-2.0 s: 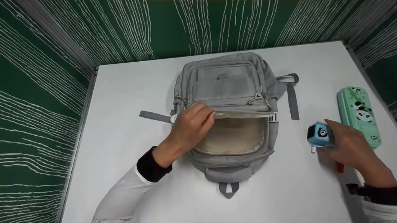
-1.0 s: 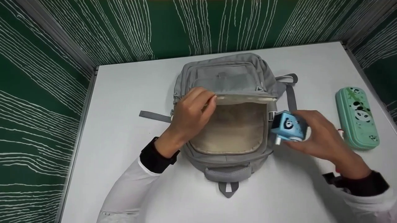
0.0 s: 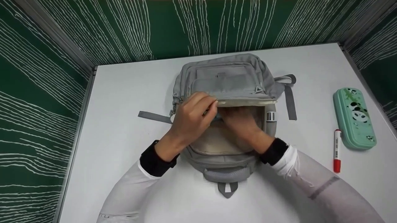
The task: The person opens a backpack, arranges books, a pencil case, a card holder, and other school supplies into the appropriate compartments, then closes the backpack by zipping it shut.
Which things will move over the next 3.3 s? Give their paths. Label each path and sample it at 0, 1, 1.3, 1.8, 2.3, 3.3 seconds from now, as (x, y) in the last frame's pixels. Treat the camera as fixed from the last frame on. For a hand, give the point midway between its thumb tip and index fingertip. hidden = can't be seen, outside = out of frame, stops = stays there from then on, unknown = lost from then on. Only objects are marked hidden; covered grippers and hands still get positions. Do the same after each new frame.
green panda pencil case: (355, 118) (355, 118) (355, 118) (352, 112) (352, 112) (296, 131)
left hand: (224, 101) (224, 112) (225, 122) (226, 131) (226, 130) (225, 113)
right hand: (228, 110) (257, 125) (314, 109) (362, 120) (362, 119) (318, 141)

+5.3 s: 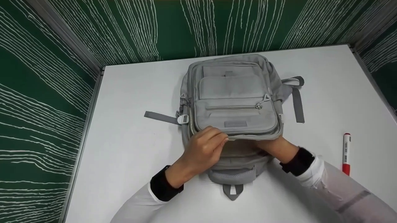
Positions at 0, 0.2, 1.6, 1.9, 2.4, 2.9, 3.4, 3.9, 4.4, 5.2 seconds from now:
left hand: (236, 137) (235, 139) (210, 125) (195, 103) (193, 103) (188, 118) (198, 143) (215, 162) (242, 170) (243, 168)

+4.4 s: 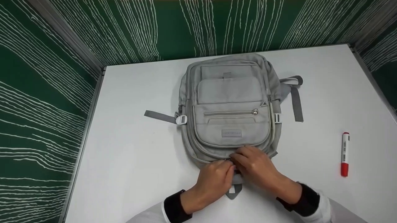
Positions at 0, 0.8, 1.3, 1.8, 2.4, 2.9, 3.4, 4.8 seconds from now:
left hand: (239, 168) (240, 167) (225, 155) stops
right hand: (241, 156) (240, 161) (242, 164) (274, 154) (293, 126) (288, 99) (283, 86) (283, 101)

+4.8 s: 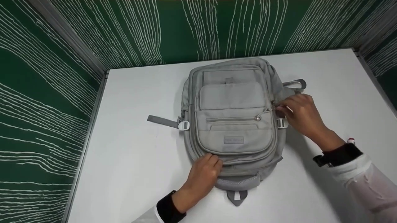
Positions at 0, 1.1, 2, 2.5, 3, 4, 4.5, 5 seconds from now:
left hand: (227, 161) (225, 160) (226, 161) (232, 167) (232, 163) (192, 134) (192, 113) (202, 113)
right hand: (286, 106) (288, 143) (251, 164) (230, 165) (242, 154) (251, 152) stops

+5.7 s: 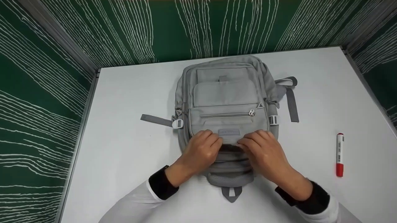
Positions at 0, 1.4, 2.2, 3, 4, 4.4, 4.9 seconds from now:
red and white marker: (340, 155) (340, 149) (290, 130) (252, 123) hidden hidden hidden
left hand: (227, 138) (220, 107) (222, 103) (224, 112) (226, 120) (227, 129) (226, 144)
right hand: (249, 141) (349, 165) (305, 142) (261, 123) unknown

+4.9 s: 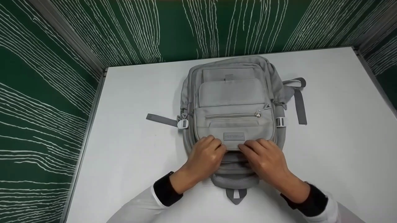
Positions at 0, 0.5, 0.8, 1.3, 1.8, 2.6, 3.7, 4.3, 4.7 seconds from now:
left hand: (232, 146) (202, 113) (198, 110) (198, 116) (200, 131) (222, 160) (247, 164) (232, 150) (229, 149)
right hand: (250, 144) (249, 149) (249, 149) (250, 150) (250, 150) (249, 150) (248, 159) (251, 157) (252, 157)

